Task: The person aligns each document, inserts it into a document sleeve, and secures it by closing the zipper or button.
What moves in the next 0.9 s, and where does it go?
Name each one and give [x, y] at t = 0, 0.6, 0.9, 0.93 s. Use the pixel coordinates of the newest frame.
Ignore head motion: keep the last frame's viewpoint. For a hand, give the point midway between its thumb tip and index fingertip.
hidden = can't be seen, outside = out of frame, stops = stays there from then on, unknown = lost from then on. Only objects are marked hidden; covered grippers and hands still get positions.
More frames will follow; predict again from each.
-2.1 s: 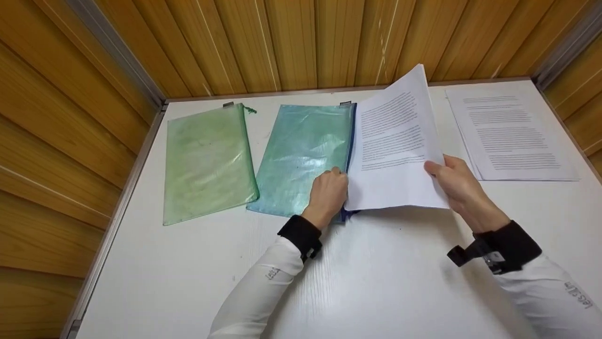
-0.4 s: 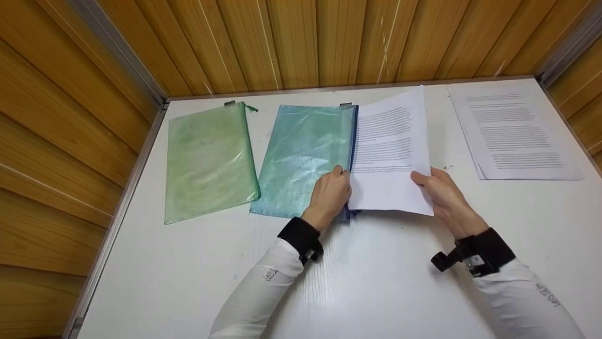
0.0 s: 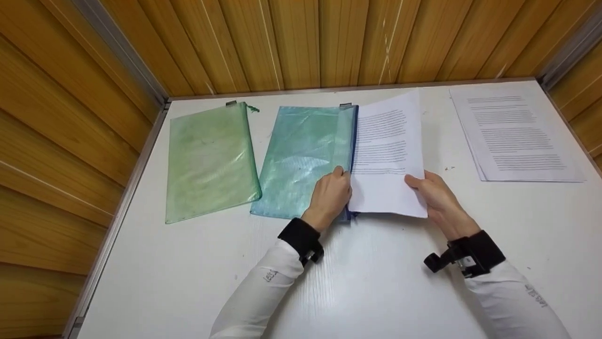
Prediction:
white printed document: [380, 155] [364, 159] stops
right hand: [408, 175] [393, 176] [404, 175] [405, 175]

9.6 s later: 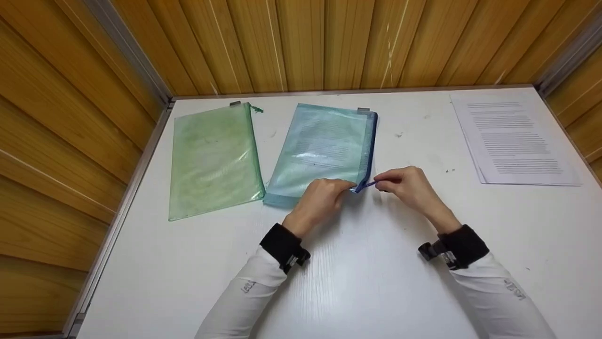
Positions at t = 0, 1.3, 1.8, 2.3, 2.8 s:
white printed document: [325, 153] [337, 154] [344, 154] [348, 153] hidden
blue zippered document sleeve: [325, 153] [337, 155] [344, 155] [348, 154] hidden
left hand: [355, 193] [348, 203] stops
right hand: [381, 187] [396, 185] [402, 182] [410, 180] unknown

